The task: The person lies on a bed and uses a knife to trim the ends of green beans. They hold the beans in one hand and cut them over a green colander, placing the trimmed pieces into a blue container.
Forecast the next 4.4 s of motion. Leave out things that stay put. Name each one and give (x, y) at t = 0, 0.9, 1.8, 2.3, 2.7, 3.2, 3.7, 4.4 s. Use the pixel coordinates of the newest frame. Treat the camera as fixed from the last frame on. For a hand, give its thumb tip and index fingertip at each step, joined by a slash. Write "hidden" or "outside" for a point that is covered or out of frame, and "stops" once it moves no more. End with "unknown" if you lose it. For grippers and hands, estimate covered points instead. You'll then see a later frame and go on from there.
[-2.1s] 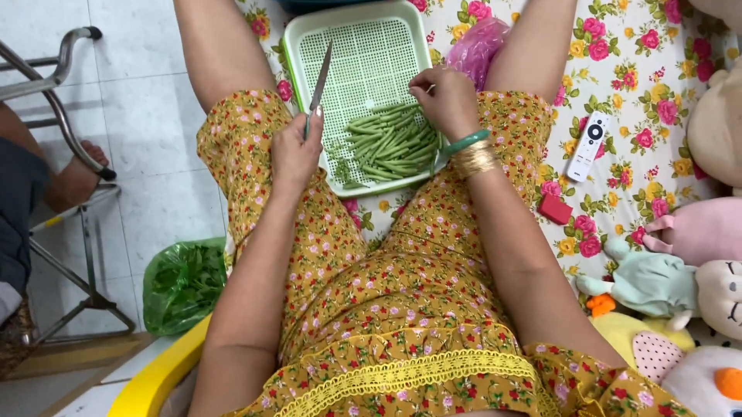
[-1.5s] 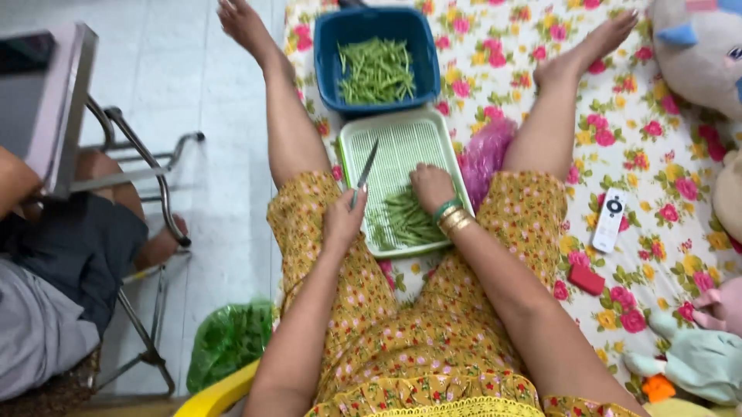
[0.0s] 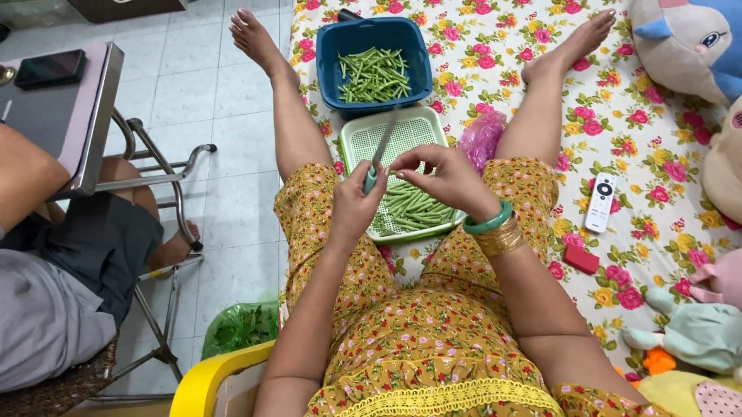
knife with teal handle: (380, 153) (424, 178) (418, 174) stops
green bean: (397, 171) (442, 123) (442, 120) (443, 121) (441, 122) (433, 126) (430, 131) (432, 140)
left hand: (387, 172)/(385, 184) (420, 198)/(399, 203) (411, 197)/(393, 200) (408, 196)/(389, 200) stops
right hand: (396, 178)/(392, 167) (444, 117)/(435, 110) (447, 116)/(435, 98) (447, 120)/(440, 97) (445, 123)/(439, 101) (439, 127)/(431, 106) (434, 131)/(427, 109) (436, 121)/(421, 108)

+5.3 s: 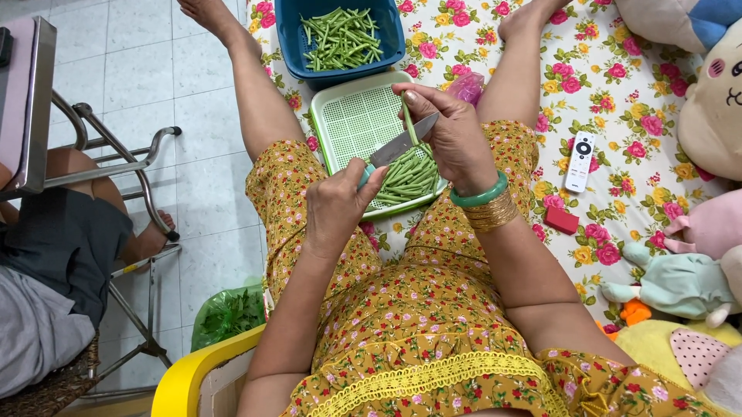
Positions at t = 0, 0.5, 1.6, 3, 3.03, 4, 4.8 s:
knife with teal handle: (392, 149) (391, 148) (390, 137) (372, 133) (370, 131) (361, 129) (365, 126)
green bean: (409, 119) (408, 122) (399, 127) (385, 119) (383, 118) (371, 112) (375, 115)
left hand: (385, 173)/(365, 179) (384, 172)/(364, 178) (382, 160)/(367, 174) (363, 156)/(350, 170) (362, 157)/(349, 171) (353, 153)/(343, 165) (363, 153)/(342, 167)
right hand: (405, 92)/(399, 80) (409, 93)/(400, 87) (400, 96)/(389, 88) (397, 111)/(376, 99) (395, 117)/(374, 103) (382, 131)/(362, 105) (375, 140)/(363, 100)

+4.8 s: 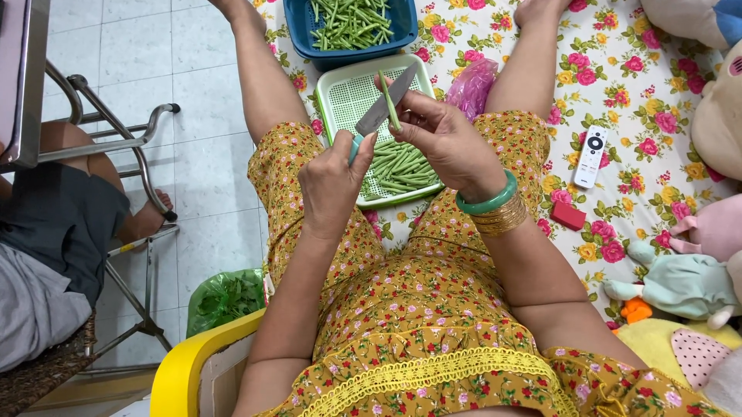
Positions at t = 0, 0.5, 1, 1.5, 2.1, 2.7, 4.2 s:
knife with teal handle: (377, 112) (369, 107) (368, 109) (334, 62) (342, 89) (360, 108) (350, 109)
green bean: (390, 102) (378, 108) (374, 104) (376, 103) hidden hidden hidden
left hand: (374, 141)/(351, 155) (365, 131)/(350, 146) (363, 130)/(348, 144) (334, 80)/(323, 102) (341, 104)/(337, 122) (356, 114)/(356, 122) (351, 122)/(347, 124)
right hand: (390, 128)/(378, 85) (378, 135)/(372, 94) (378, 119)/(371, 100) (378, 114)/(375, 97) (381, 16)/outside (439, 93)/(431, 84) (390, 132)/(388, 128)

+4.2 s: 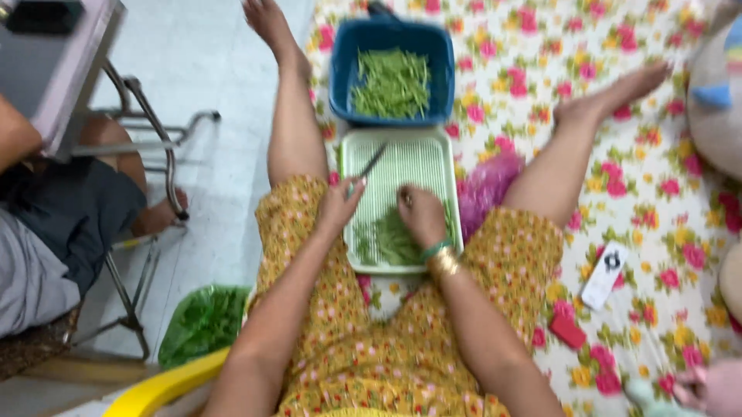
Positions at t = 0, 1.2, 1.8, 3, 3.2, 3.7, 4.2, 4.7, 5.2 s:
knife with teal handle: (365, 171) (417, 212) (415, 210) (386, 177) (397, 192) (423, 210) stops
green bean: (407, 199) (440, 176) (436, 178) (396, 191) (424, 185) (449, 173) stops
left hand: (362, 185)/(359, 183) (411, 226)/(395, 229) (411, 223)/(395, 229) (387, 194)/(385, 189) (394, 208)/(387, 211) (412, 226)/(400, 225) stops
right hand: (399, 200)/(399, 195) (448, 162)/(437, 157) (446, 165)/(440, 161) (400, 198)/(398, 177) (423, 178)/(419, 159) (456, 161)/(444, 152) stops

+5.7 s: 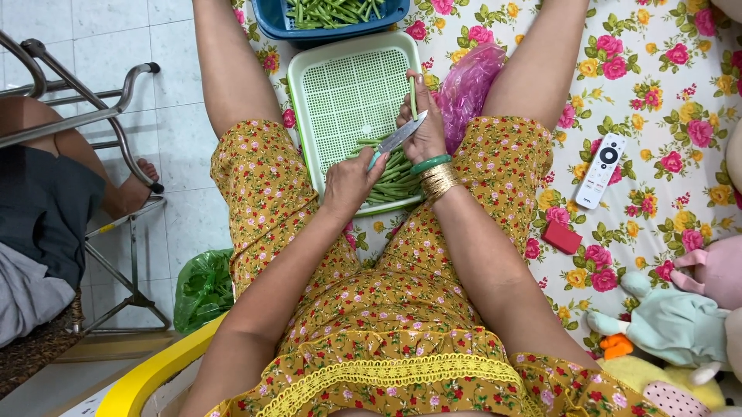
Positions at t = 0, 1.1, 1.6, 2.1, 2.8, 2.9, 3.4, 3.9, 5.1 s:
knife with teal handle: (394, 139) (393, 131) (389, 128) (384, 125) (380, 123) (381, 122) (373, 117) (361, 114) (331, 107)
green bean: (413, 97) (404, 103) (398, 109) (392, 113) (388, 119) (388, 118) (379, 126) (368, 118) hidden
left hand: (385, 160)/(372, 161) (384, 152)/(372, 153) (383, 148)/(367, 155) (380, 144)/(364, 152) (379, 142)/(364, 151) (378, 142)/(363, 150) (369, 137)/(355, 149) (357, 134)/(342, 145) (327, 122)/(327, 137)
right hand: (419, 84)/(410, 72) (408, 86)/(401, 79) (401, 87)/(394, 84) (394, 92)/(386, 92) (386, 96)/(377, 94) (385, 98)/(377, 94) (375, 104)/(370, 101) (366, 129)/(363, 123) (425, 106)/(420, 94)

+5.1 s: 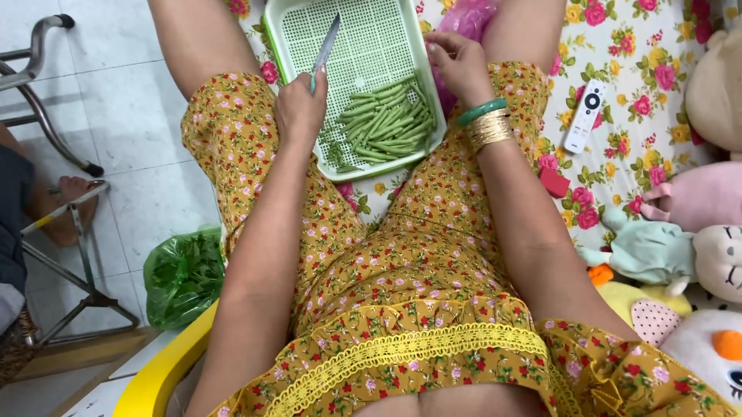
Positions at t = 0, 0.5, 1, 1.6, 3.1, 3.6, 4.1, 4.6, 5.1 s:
knife with teal handle: (323, 54) (327, 57) (328, 58) (329, 62) (400, 93) (398, 93) (399, 90) (402, 85) (402, 81)
green bean: hidden hidden (394, 68) (399, 55) (423, 42) (422, 40) (420, 39) (417, 38) (414, 40)
left hand: (321, 72)/(318, 91) (323, 73)/(322, 95) (325, 73)/(322, 98) (325, 77)/(320, 100) (391, 114)/(376, 114) (389, 114)/(373, 114) (390, 112)/(373, 111) (393, 108)/(377, 108) (393, 105)/(377, 107)
right hand: (430, 50)/(424, 37) (383, 78)/(387, 79) (383, 67)/(385, 67) (399, 40)/(391, 13) (428, 22)/(419, 9) (428, 20)/(422, 5) (425, 24)/(419, 6) (421, 24)/(418, 5) (420, 23)/(413, 6)

